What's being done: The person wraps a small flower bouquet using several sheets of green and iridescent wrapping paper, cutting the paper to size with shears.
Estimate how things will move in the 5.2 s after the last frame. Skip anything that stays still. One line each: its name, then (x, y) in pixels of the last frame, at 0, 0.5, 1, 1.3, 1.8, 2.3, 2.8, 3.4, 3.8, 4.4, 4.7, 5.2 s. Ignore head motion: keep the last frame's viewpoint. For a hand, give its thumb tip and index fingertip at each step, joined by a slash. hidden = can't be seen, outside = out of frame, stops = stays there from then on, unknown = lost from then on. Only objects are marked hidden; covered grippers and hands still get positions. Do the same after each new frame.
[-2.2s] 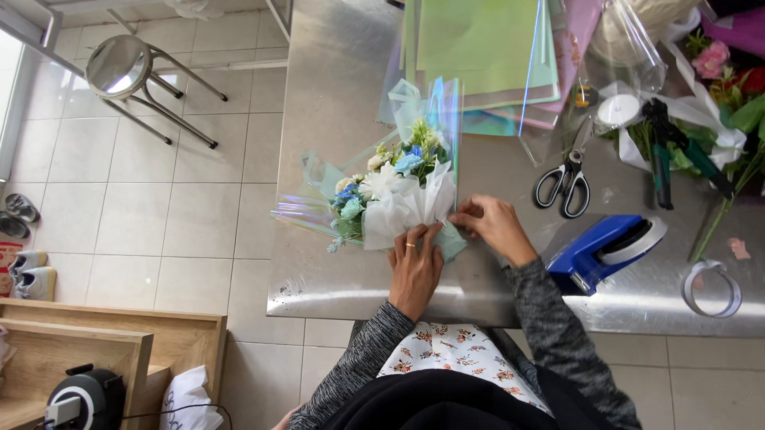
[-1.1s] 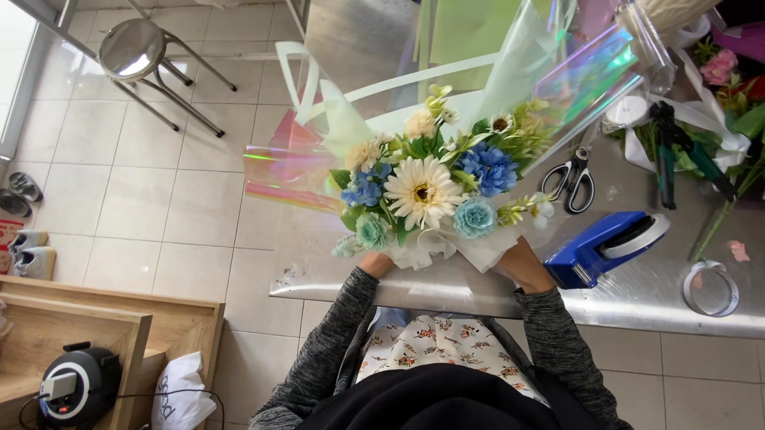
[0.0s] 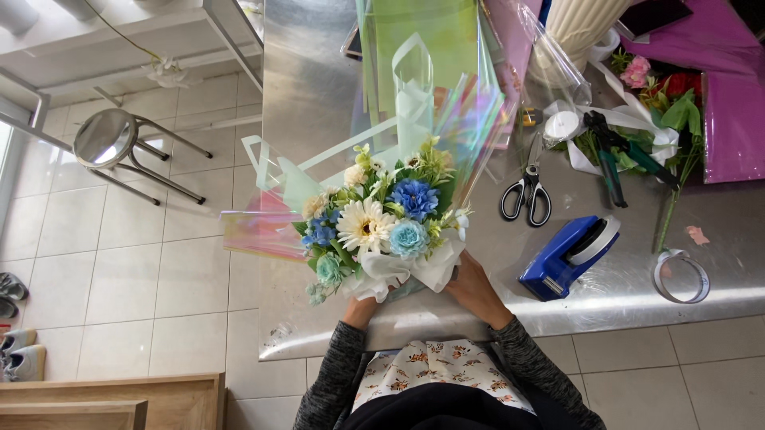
wrapped flower bouquet: (380, 221) (346, 228) (344, 228) (355, 231) (348, 231) (338, 230) (360, 236) stops
clear iridescent wrapping sheet: (424, 54) (424, 54) (415, 63) (421, 67) (431, 44) (444, 28) (429, 24) (434, 6) (419, 3) outside outside outside
left hand: (399, 288)/(398, 277) (371, 282)/(371, 263) (362, 272)/(367, 276) (371, 286)/(366, 285) (360, 270)/(354, 250) (347, 261)/(334, 292) (340, 182)/(329, 180) (408, 79)/(409, 79) (409, 83)/(413, 58) (408, 74)/(411, 69) (402, 69)/(410, 60) (393, 58)/(398, 51)
right hand: (422, 280)/(440, 239) (432, 298)/(437, 250) (471, 122)/(489, 135) (458, 141)/(474, 142) (506, 59)/(514, 58) (524, 40)/(515, 34) (488, 48)/(493, 50) (506, 26)/(498, 50) (486, 66)/(499, 62) (478, 93)/(508, 94) (497, 93)/(510, 77) (424, 123)/(428, 123)

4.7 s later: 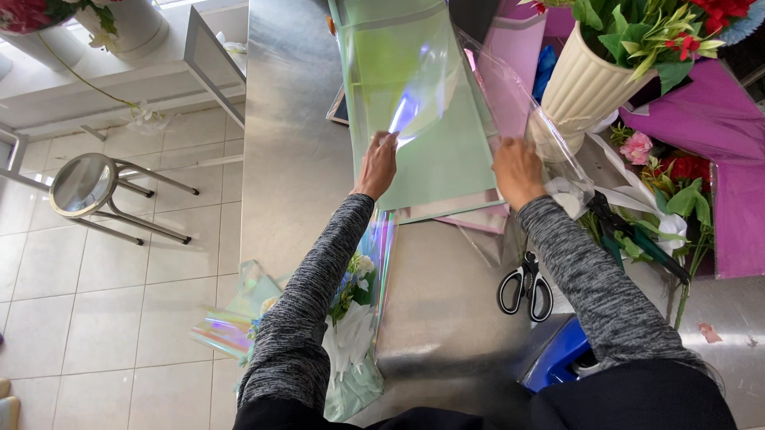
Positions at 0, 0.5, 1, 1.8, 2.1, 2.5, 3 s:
left hand: (393, 145)/(400, 134) (382, 137)/(388, 127) (379, 133)/(383, 125) (378, 134)/(382, 125) (378, 132)/(382, 125) (381, 133)/(385, 125) (378, 131)/(385, 115)
right hand: (492, 167)/(506, 154) (415, 204)/(420, 203) (419, 196)/(424, 186) (409, 200)/(431, 196) (414, 191)/(428, 176) (408, 217)/(413, 209) (436, 173)/(455, 170)

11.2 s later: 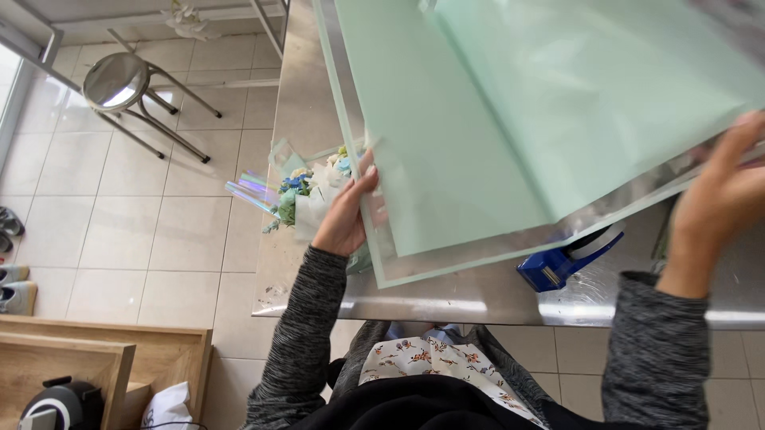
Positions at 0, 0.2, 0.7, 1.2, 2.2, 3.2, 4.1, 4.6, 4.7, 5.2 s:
mint green wrapping sheet: (526, 119) (498, 143) (432, 151) (421, 167) (429, 159) (436, 152) (440, 141) (449, 149) stops
mint green wrapping sheet: (448, 149) (426, 166) (397, 157) (416, 167) (423, 158) (431, 151) (437, 140) (446, 148) stops
black and white scissors: hidden hidden (539, 179) (539, 179) (539, 179) (539, 179) (533, 205) (549, 330) (545, 328) (367, 242)
left hand: (376, 171)/(381, 149) (386, 190)/(390, 170) (384, 194)/(382, 177) (382, 199)/(388, 188) (383, 160)/(383, 138) (440, 253)/(456, 248) (457, 234)/(467, 235) (461, 236)/(480, 232) (462, 235)/(481, 231) (472, 257)/(429, 243)

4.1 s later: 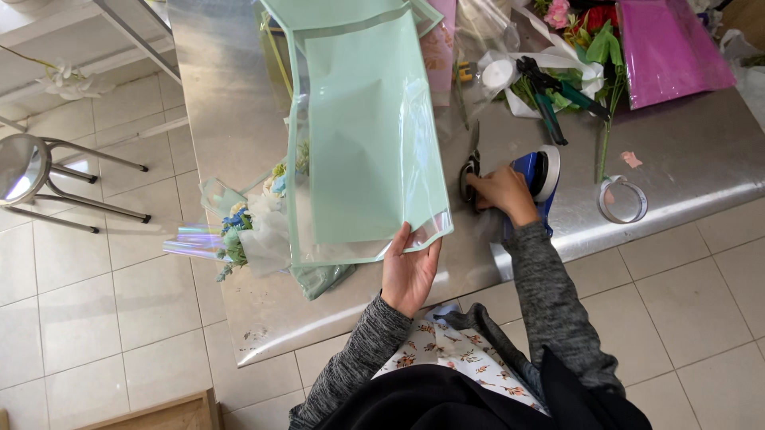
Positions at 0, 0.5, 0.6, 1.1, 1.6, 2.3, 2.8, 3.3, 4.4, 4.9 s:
mint green wrapping sheet: (362, 137) (373, 142) (375, 141) (378, 143) (366, 142) (368, 148) (372, 150) (375, 151) (377, 153) (371, 152)
mint green wrapping sheet: (359, 137) (370, 142) (371, 141) (374, 144) (362, 143) (363, 150) (368, 152) (371, 152) (373, 154) (367, 154)
black and white scissors: (472, 170) (518, 289) (513, 289) (321, 262) (383, 219) (399, 212) (403, 215) (390, 233) (468, 153) (452, 166)
left hand: (409, 223)/(419, 220) (412, 224)/(429, 214) (414, 222)/(430, 213) (432, 239)/(387, 239) (411, 280)/(386, 244) (351, 261)/(325, 250) (354, 255)/(363, 254) (363, 253)/(363, 256) (353, 258)/(353, 258) (356, 257)/(354, 261)
right hand: (460, 175)/(479, 196) (553, 320)/(493, 317) (549, 323)/(489, 323) (358, 276)/(363, 247) (358, 250)/(385, 227) (373, 240)/(397, 222) (378, 248)/(395, 228) (371, 271)/(393, 238) (466, 178)/(489, 169) (368, 270)/(367, 230)

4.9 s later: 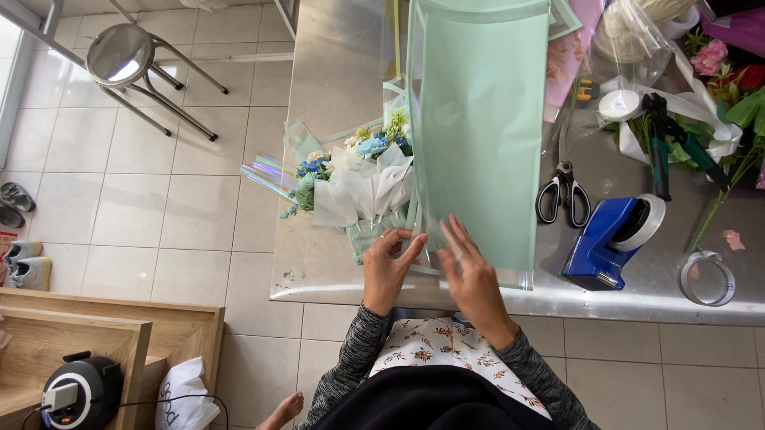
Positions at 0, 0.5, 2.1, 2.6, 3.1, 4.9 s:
mint green wrapping sheet: (478, 141) (535, 145) (668, 144) (673, 161) (674, 131) (649, 167)
mint green wrapping sheet: (473, 141) (462, 147) (520, 143) (505, 40) outside outside
left hand: (423, 238)/(419, 241) (403, 239)/(397, 245) (439, 85)/(432, 91) unknown
right hand: (435, 255)/(447, 216) (666, 229)/(675, 200) outside outside outside outside

